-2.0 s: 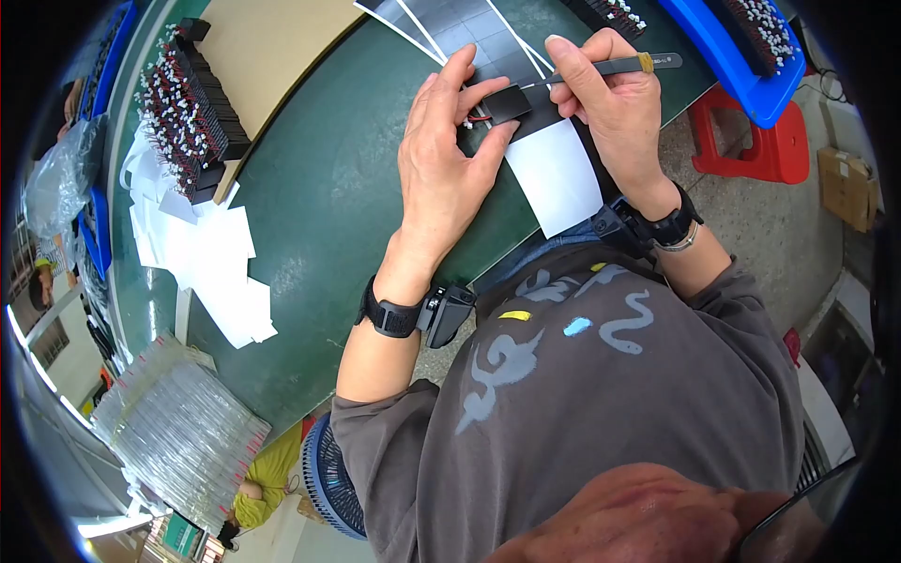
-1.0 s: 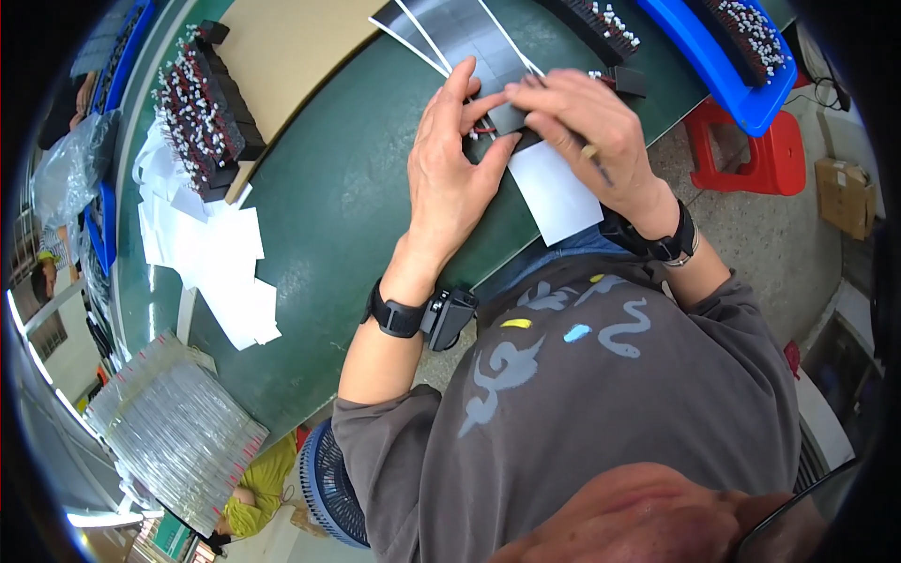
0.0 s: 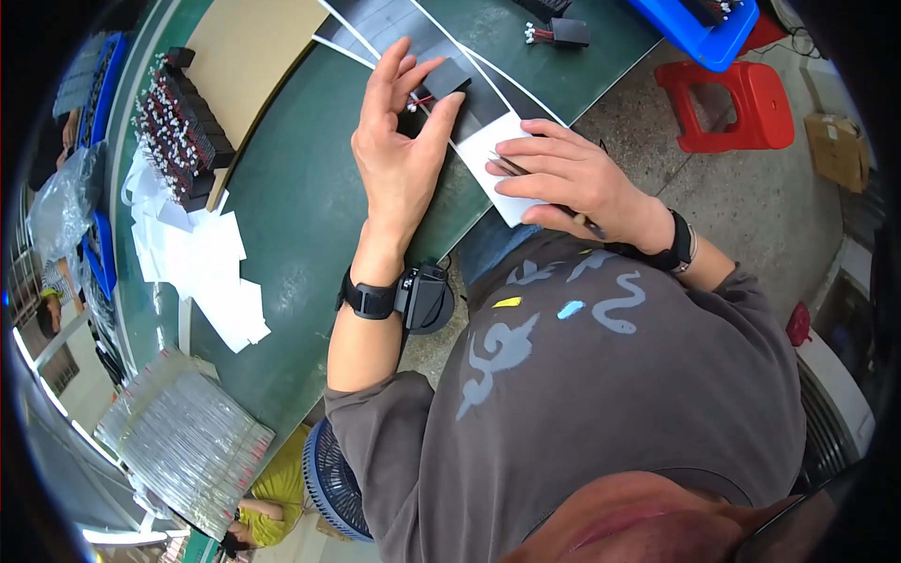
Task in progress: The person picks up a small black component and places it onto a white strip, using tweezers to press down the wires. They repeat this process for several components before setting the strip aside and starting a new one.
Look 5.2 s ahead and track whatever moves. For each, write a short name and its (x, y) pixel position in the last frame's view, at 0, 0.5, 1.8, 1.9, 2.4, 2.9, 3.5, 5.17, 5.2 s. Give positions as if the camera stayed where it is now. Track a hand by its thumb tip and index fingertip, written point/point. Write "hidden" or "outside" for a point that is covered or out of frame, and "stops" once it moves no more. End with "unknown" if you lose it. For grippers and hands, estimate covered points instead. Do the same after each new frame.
tweezers with yellow band: (552, 201) (580, 78) (568, 71) (573, 71) (570, 44) (558, 34) (557, 35) (565, 34) (567, 34)
white strip of black stickers: (459, 113) (479, 124) stops
small black wired component: (445, 79) (466, 87) stops
left hand: (455, 100)/(402, 39) (470, 110)/(430, 48) (471, 113)/(430, 47) (469, 109)/(428, 46) (472, 110)/(431, 47) (469, 109)/(424, 41) (467, 111)/(420, 43) (466, 110)/(457, 73) (466, 110)/(458, 72)
right hand: (521, 207)/(500, 177) (515, 88)/(514, 83) (500, 71)/(534, 81) (506, 80)/(535, 86) (505, 31)/(531, 56) (497, 24)/(523, 52) (492, 31)/(515, 56) (498, 22)/(518, 45) (501, 21)/(520, 43)

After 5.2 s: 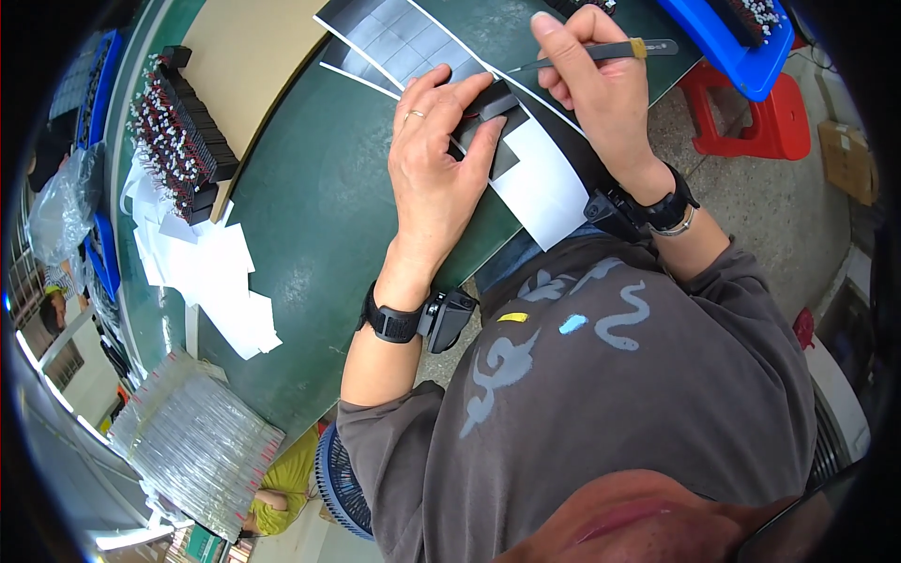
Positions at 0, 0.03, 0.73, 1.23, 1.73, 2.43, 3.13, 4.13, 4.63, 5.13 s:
tweezers with yellow band: (608, 51) (611, 51) (602, 145) (548, 118) (698, 104) (575, 115) (603, 190) (583, 43) stops
small black wired component: (490, 101) (490, 101) (503, 106) (486, 103) (617, 43) stops
left hand: (493, 123)/(486, 82) (493, 123)/(487, 81) (492, 126)/(500, 78) (491, 128)/(447, 45) (487, 131)/(441, 55) (479, 121)/(430, 48) (477, 120)/(428, 47) (474, 122)/(420, 42) stops
right hand: (536, 30)/(556, 58) (539, 29)/(558, 56) (544, 105)/(541, 97) (523, 120)/(518, 107) (654, 63)/(659, 46) (508, 123)/(536, 129) (525, 171)/(551, 167) (516, 42)/(533, 63) (509, 43)/(529, 65) (507, 45)/(527, 67)

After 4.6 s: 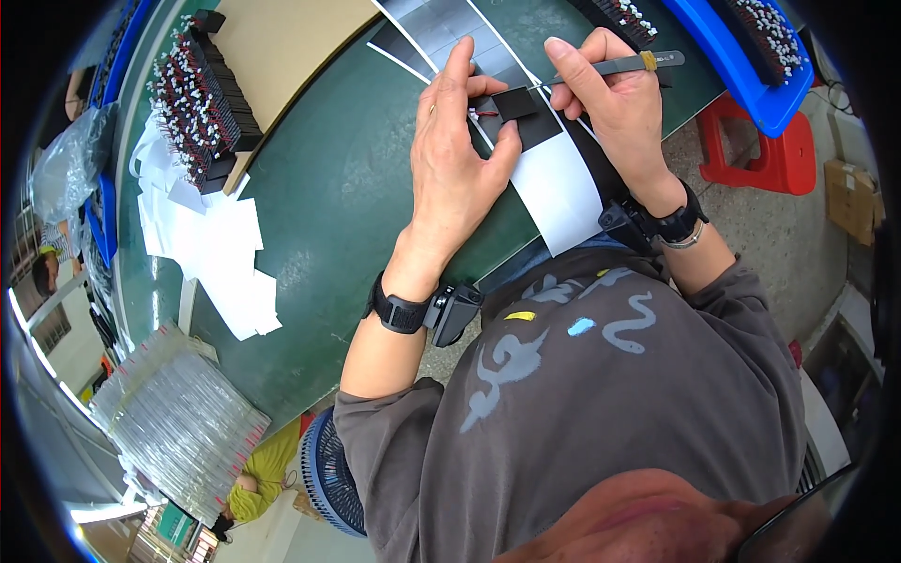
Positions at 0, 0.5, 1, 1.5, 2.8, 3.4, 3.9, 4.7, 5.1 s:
tweezers with yellow band: (619, 65) (618, 66) (613, 67) (585, 147) (691, 114) (703, 119) (660, 116) (642, 110) (635, 108)
small black wired component: (510, 106) (510, 106) (510, 105) (506, 101) (603, 77) (659, 67) stops
left hand: (504, 131)/(466, 45) (504, 128)/(468, 43) (502, 126)/(468, 42) (503, 129)/(463, 41) (515, 129)/(474, 41) (514, 126)/(476, 42) (520, 130)/(487, 44) unknown
right hand: (554, 54)/(568, 77) (551, 56)/(565, 80) (542, 58)/(557, 80) (528, 130)/(517, 106) (626, 104)/(623, 84) (671, 84)/(682, 71) (602, 116)/(595, 115) (581, 101)/(596, 111) (575, 100)/(592, 111)

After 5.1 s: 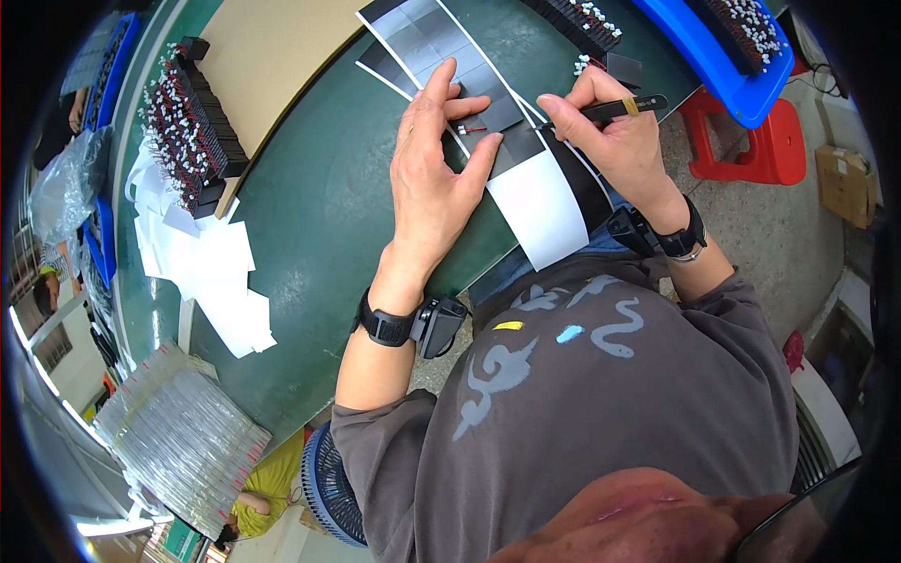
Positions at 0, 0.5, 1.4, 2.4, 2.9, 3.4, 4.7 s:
tweezers with yellow band: (605, 111) (602, 106) (604, 71) (604, 78) (603, 78) (600, 79) (586, 84)
right hand: (544, 109)/(563, 118) (543, 106)/(561, 116) (548, 59)/(558, 85) (543, 63)/(557, 90) (537, 66)/(554, 92) (534, 66)/(551, 92) (523, 74)/(545, 96)

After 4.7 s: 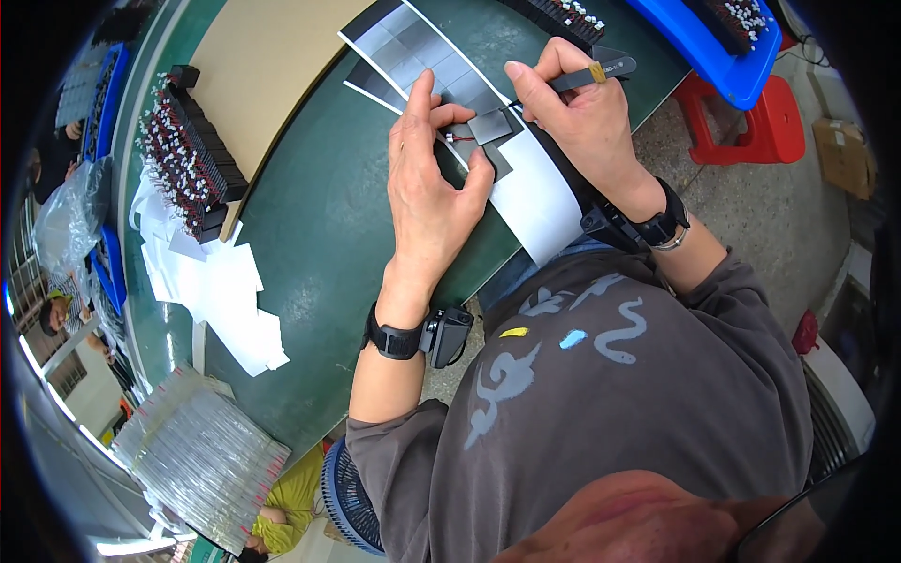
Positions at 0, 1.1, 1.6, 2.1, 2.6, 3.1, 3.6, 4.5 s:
tweezers with yellow band: (574, 80) (582, 124) (564, 133) (584, 89) (690, 117) (685, 127) (583, 122) (607, 157)
small black wired component: (489, 128) (509, 114) (490, 118) (500, 76) (595, 59) (613, 55) stops
small black wired component: hidden hidden hidden (474, 107) (465, 119) (468, 107) (487, 139) (482, 127)
left hand: (474, 155)/(425, 73) (492, 153)/(439, 67) (493, 145)/(467, 94) (466, 125)/(456, 93) (449, 124)/(441, 94) (447, 119)/(448, 90) (475, 126)/(493, 111) (465, 115)/(486, 98)
right hand: (510, 77)/(534, 97) (527, 130)/(521, 106) (520, 139)/(512, 119) (529, 68)/(519, 71) (646, 73)/(614, 65) (645, 74)/(655, 55) (528, 138)/(538, 141) (533, 152)/(552, 154)

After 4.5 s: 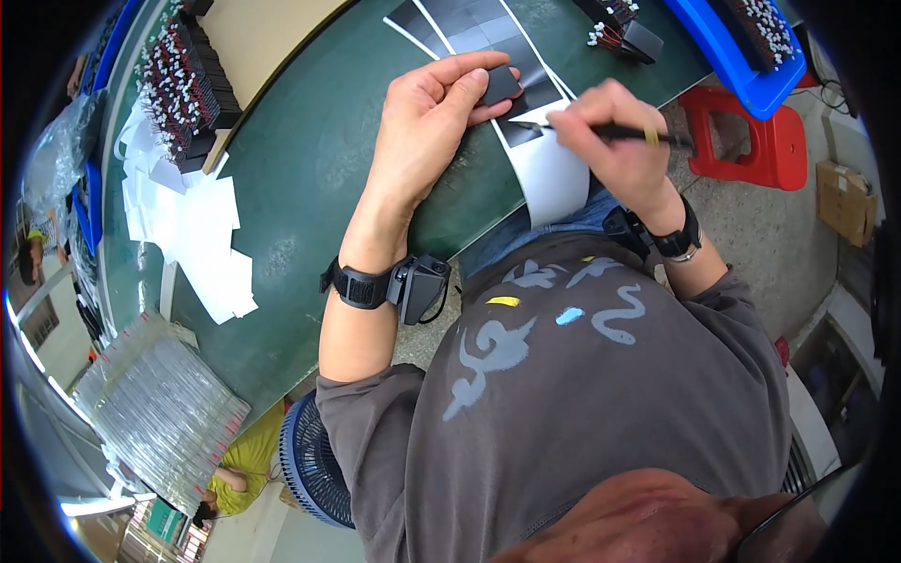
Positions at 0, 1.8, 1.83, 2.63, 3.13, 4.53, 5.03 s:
tweezers with yellow band: (622, 132) (607, 56) (608, 56) (607, 57) (606, 56) (645, 89) (673, 76)
small black wired component: (498, 84) (490, 83) (490, 82) (489, 84) (488, 83) (497, 114) (636, 58)
left hand: (484, 68)/(506, 58) (479, 87)/(499, 57) (478, 87)/(498, 56) (472, 87)/(494, 60) (470, 86)/(492, 59) (493, 92)/(500, 92) (649, 46)/(644, 30)
right hand: (548, 115)/(567, 120) (552, 38)/(557, 64) (552, 38)/(557, 64) (549, 38)/(556, 65) (544, 36)/(553, 62) (590, 55)/(586, 67) (626, 72)/(654, 55)

